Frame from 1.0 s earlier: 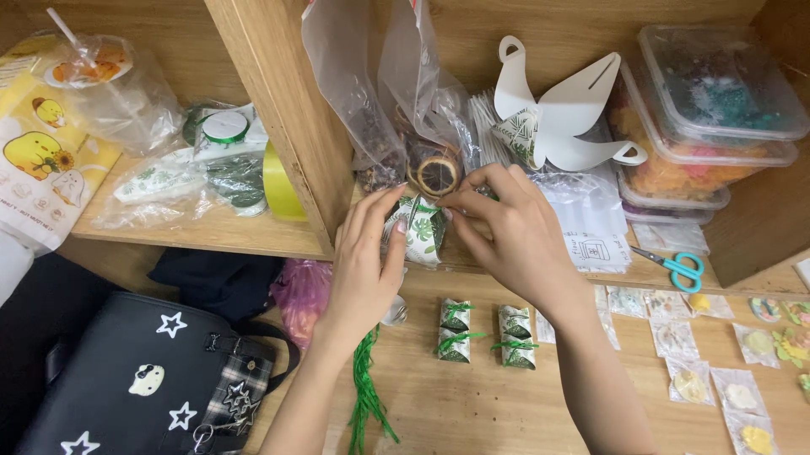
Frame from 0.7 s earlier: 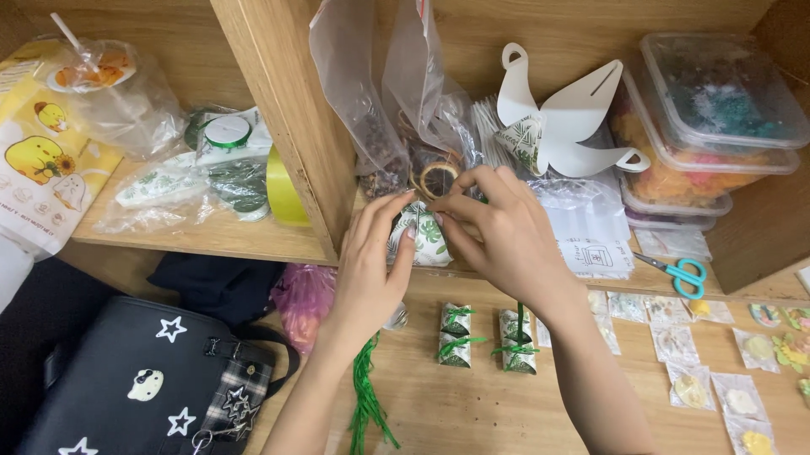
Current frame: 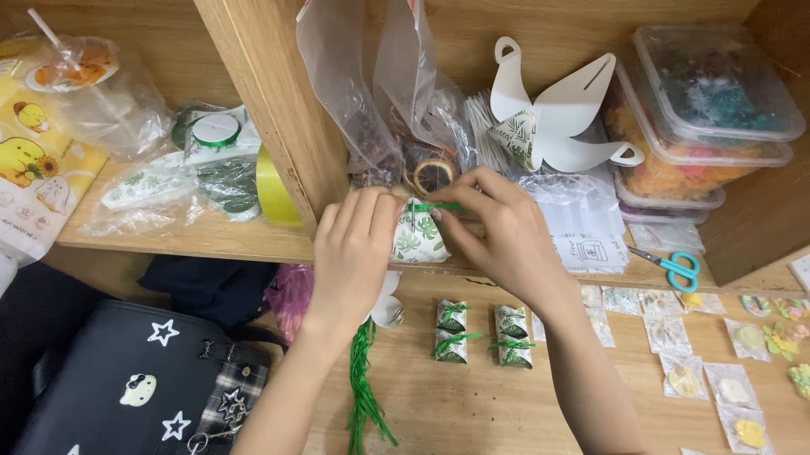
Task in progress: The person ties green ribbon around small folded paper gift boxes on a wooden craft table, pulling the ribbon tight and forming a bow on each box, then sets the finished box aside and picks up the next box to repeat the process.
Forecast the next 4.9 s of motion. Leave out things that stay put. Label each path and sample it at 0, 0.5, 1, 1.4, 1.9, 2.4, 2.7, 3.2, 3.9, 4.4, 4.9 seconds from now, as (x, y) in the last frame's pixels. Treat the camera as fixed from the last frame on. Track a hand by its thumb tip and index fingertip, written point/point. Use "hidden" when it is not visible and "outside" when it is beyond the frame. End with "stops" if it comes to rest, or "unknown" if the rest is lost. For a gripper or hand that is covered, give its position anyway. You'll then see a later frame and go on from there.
leaf-print paper gift box: (418, 235) (451, 248) (451, 248) (451, 248) (451, 248) (451, 248) (451, 248) (451, 248) (452, 291) (496, 266) (465, 256)
green ribbon strip: (428, 207) (438, 219) (431, 219) (437, 217) (493, 160) (523, 148) (510, 150) (465, 182) (480, 192) (472, 154) (468, 144)
left hand: (400, 214)/(394, 211) (349, 176)/(362, 188) (244, 139)/(280, 183) (228, 122)/(270, 174) (539, 154)/(549, 106) (562, 133)/(573, 113) (538, 138)/(547, 121) (510, 115)/(519, 99) (490, 96)/(496, 85) (467, 63)/(473, 48) (473, 64)/(475, 47)
right hand: (437, 215)/(437, 200) (532, 231)/(523, 214) (603, 218)/(607, 200) (619, 169)/(628, 141) (635, 132)/(756, 42) (600, 120)/outside (626, 71)/(580, 81) (565, 97)/(591, 121) (531, 109)/(483, 98) (471, 135)/(478, 50) (493, 89)/(496, 41)

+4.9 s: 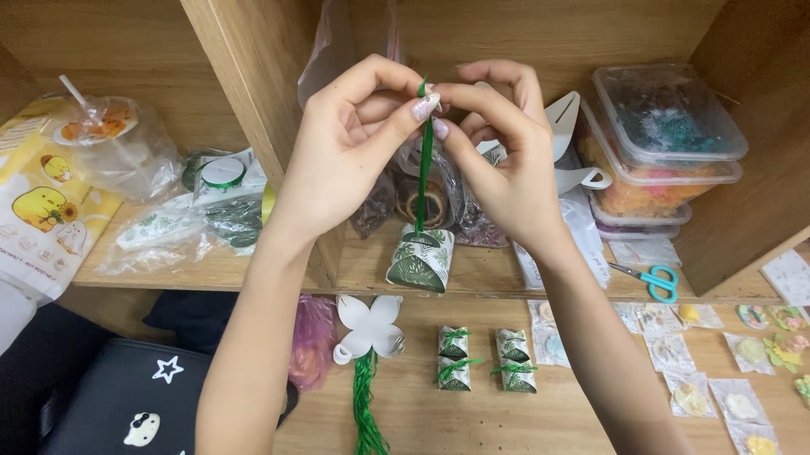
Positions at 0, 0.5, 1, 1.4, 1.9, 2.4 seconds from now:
leaf-print paper gift box: (421, 258) (421, 265) (420, 261) (418, 264) (417, 260) (411, 241)
green ribbon strip: (424, 171) (424, 177) (424, 211) (421, 233) (422, 229) (418, 226)
left hand: (420, 109)/(421, 97) (418, 119)/(422, 102) (329, 243)/(329, 234) (300, 275)/(296, 263) (278, 244)/(270, 237) (273, 246)/(268, 241)
right hand: (442, 128)/(439, 91) (437, 129)/(445, 119) (505, 171)/(508, 162) (545, 193)/(550, 188) (566, 190)/(567, 187) (556, 207)/(564, 208)

